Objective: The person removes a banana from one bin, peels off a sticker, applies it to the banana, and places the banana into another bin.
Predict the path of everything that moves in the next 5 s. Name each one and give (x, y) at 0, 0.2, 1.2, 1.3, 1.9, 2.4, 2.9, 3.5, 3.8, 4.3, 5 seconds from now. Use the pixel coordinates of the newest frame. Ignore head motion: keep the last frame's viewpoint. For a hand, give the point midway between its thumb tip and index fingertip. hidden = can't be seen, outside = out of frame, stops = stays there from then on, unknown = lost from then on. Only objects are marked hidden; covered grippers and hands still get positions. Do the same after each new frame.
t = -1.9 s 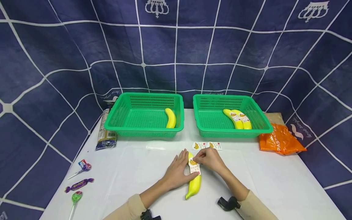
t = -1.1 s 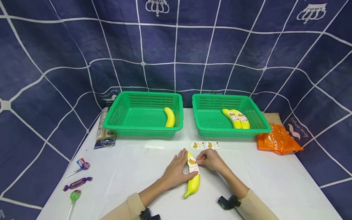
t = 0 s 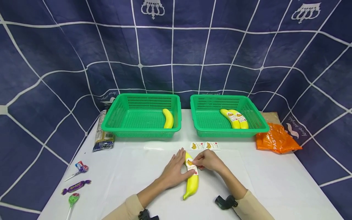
left hand: (188, 162) (187, 160) (187, 162) (187, 162) (186, 159) (183, 157) (187, 168) unknown

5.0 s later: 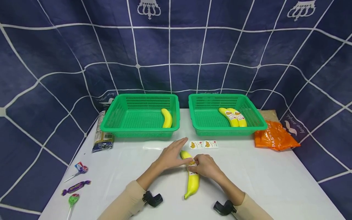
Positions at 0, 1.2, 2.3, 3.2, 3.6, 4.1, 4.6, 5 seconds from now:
yellow banana: (194, 177) (193, 178) (194, 177) (207, 170) (220, 160) (228, 133) (228, 115) (225, 110)
white banana label sticker: (193, 167) (192, 168) (192, 167) (205, 162) (218, 152) (226, 127) (225, 110) (224, 105)
left hand: (188, 150) (198, 116) (200, 117) unknown
right hand: (190, 171) (190, 172) (188, 170) (202, 164) (214, 153) (223, 126) (222, 110) (222, 106)

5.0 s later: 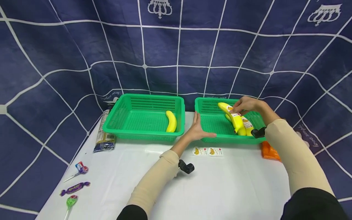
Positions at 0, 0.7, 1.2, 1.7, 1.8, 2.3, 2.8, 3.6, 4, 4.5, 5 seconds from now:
yellow banana: (235, 117) (231, 121) stops
white banana label sticker: (234, 112) (230, 117) (229, 121) stops
right hand: (231, 112) (228, 118) (228, 122) (229, 122) (229, 122) (229, 123) (229, 123) (232, 116) (231, 116) (231, 117) (229, 119)

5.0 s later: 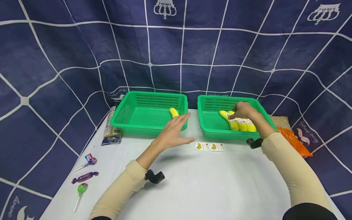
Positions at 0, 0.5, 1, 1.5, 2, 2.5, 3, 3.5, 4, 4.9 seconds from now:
left hand: (190, 125) (142, 117) (118, 114) stops
right hand: (230, 115) (228, 117) (229, 119) (227, 120) (212, 117) (180, 111) (168, 108) (167, 109) (168, 109) (169, 116)

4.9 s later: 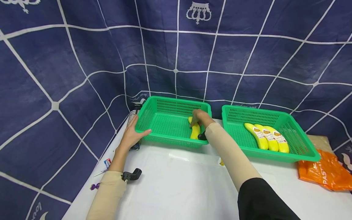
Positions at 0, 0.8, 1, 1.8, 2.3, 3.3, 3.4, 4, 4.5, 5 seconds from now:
yellow banana: (196, 128) (195, 128) (195, 127) (199, 123) (208, 121) (222, 164) (221, 168) (224, 189) (224, 193) (223, 192)
right hand: (191, 124) (191, 123) (191, 121) (195, 114) (204, 113) (217, 155) (217, 159) (221, 180) (220, 185) (219, 185)

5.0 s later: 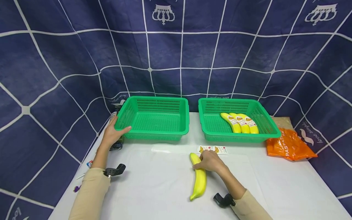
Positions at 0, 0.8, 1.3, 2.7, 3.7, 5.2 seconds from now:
left hand: (118, 121) (161, 144) (184, 162) (185, 161) unknown
right hand: (196, 170) (196, 170) (195, 170) (195, 162) (199, 150) (201, 149)

